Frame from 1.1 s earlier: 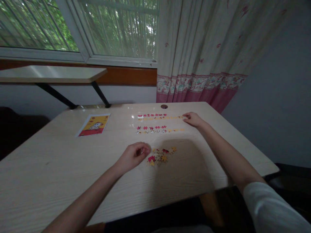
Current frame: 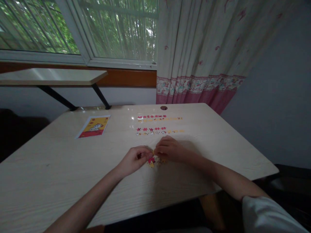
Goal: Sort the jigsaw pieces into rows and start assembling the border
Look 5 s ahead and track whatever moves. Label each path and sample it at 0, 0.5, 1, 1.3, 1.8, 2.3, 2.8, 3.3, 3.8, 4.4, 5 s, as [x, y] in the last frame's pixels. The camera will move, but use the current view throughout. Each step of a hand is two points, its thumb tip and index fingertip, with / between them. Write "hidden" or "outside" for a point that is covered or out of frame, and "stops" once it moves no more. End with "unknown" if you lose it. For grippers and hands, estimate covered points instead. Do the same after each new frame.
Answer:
plain yellow jigsaw piece: [154, 153] [152, 150] [154, 149] [166, 131] [182, 116] [186, 119] stops
left hand: [152, 155]/[151, 161] [150, 152]/[149, 156] [150, 153]/[150, 156] [150, 156]/[151, 157] [152, 162]/[152, 161] [152, 165]/[151, 162] [152, 165]/[151, 163] [151, 169]/[150, 163] [151, 168]/[153, 161] [152, 162]/[153, 164] [152, 157]/[153, 158]
right hand: [157, 154]/[157, 154] [156, 154]/[156, 150] [159, 147]/[160, 147] [171, 131]/[171, 131] [185, 117]/[184, 117] [187, 119]/[187, 119] [188, 118]/[187, 117] [187, 119]/[185, 118] [168, 139]/[166, 140] [158, 160]/[157, 159] [155, 157]/[156, 156]

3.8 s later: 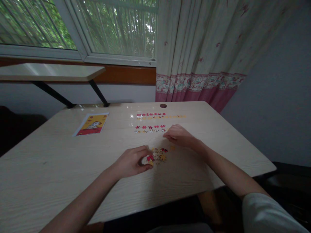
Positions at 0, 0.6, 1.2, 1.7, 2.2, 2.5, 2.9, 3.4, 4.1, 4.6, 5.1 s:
yellow and red jigsaw piece: [150, 158] [151, 157] [153, 153] [152, 149] [151, 149] [161, 135] [166, 129] [186, 115] stops
left hand: [150, 166]/[152, 159] [151, 160]/[152, 161] [151, 155]/[152, 156] [150, 151]/[148, 157] [150, 152]/[149, 155] [147, 150]/[149, 151] [146, 155]/[149, 154] [145, 154]/[147, 150] [144, 150]/[148, 149] [143, 146]/[146, 143] [146, 147]/[147, 144]
right hand: [167, 137]/[165, 138] [157, 158]/[156, 157] [154, 155]/[155, 153] [154, 152]/[152, 148] [155, 152]/[152, 148] [163, 137]/[161, 133] [168, 131]/[166, 126] [187, 115]/[187, 113] [189, 118]/[188, 116] [162, 137]/[160, 137] [152, 151]/[151, 146]

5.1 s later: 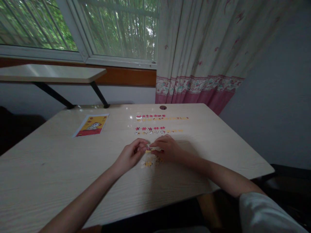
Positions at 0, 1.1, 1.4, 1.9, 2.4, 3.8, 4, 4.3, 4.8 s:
yellow and red jigsaw piece: [148, 147] [173, 122] [189, 116] [192, 118] stops
red jigsaw piece: hidden hidden hidden hidden [145, 158] [148, 149] stops
left hand: [146, 149]/[147, 145] [143, 155]/[144, 155] [146, 171]/[143, 159] [145, 166]/[143, 161] [144, 162]/[144, 157] [149, 148]/[150, 148] stops
right hand: [152, 153]/[151, 148] [175, 124]/[173, 120] [189, 116]/[189, 115] [193, 119]/[192, 118] [177, 126]/[175, 125] [153, 156]/[153, 150] [151, 157]/[154, 149] [152, 153]/[154, 148] [153, 153]/[153, 148]

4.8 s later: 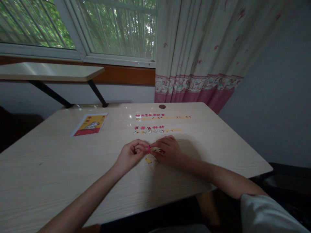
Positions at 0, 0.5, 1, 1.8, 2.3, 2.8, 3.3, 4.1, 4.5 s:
red jigsaw piece: [149, 149] [159, 138] [169, 114] [167, 115] stops
right hand: [152, 152]/[152, 147] [161, 140]/[161, 136] [170, 116]/[171, 114] [168, 116]/[168, 114] [161, 142]/[161, 142] [152, 168]/[149, 165] [151, 166]/[150, 163] [150, 165]/[151, 164] [151, 164]/[151, 161]

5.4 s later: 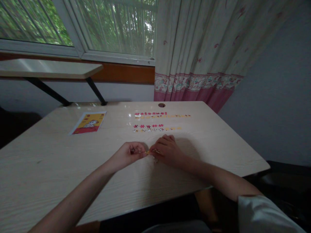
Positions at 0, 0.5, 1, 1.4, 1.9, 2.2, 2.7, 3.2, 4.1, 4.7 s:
yellow jigsaw piece: [148, 153] [167, 127] [179, 123] [187, 128] stops
red jigsaw piece: hidden hidden hidden hidden hidden [150, 154] [153, 142] [159, 144] [159, 145] [170, 131]
left hand: [147, 154]/[143, 157] [147, 147]/[149, 146] [146, 148]/[148, 149] [147, 157]/[145, 153] [149, 158]/[148, 154] [149, 156]/[148, 155] [154, 141]/[155, 143] [158, 147]/[157, 146] [158, 146]/[157, 148] [153, 150]/[155, 145]
right hand: [151, 152]/[152, 152] [170, 126]/[170, 126] [184, 121]/[183, 122] [189, 127]/[189, 128] [189, 127]/[188, 127] [189, 125]/[188, 125] [166, 141]/[166, 139] [160, 147]/[160, 147] [161, 147]/[161, 143] [171, 134]/[171, 130]

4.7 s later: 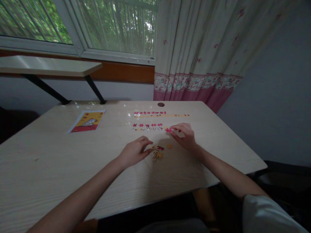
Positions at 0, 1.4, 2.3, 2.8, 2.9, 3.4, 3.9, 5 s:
red jigsaw piece: [169, 130] [169, 113] stops
white and yellow patterned jigsaw piece: hidden [152, 145] [155, 145] [156, 145] [156, 145] [166, 131] [181, 121] [189, 126]
left hand: [152, 149]/[154, 144] [151, 145]/[151, 147] [150, 146]/[151, 148] [150, 147]/[152, 149] [150, 146]/[153, 148] [149, 147]/[151, 145] [149, 148]/[151, 147] [148, 149]/[148, 150]
right hand: [170, 133]/[170, 129] [166, 127]/[165, 127] [160, 146]/[160, 145] [160, 146]/[160, 145] [161, 145]/[161, 145] [170, 132]/[169, 132] [185, 122]/[185, 121] [190, 126]/[189, 125]

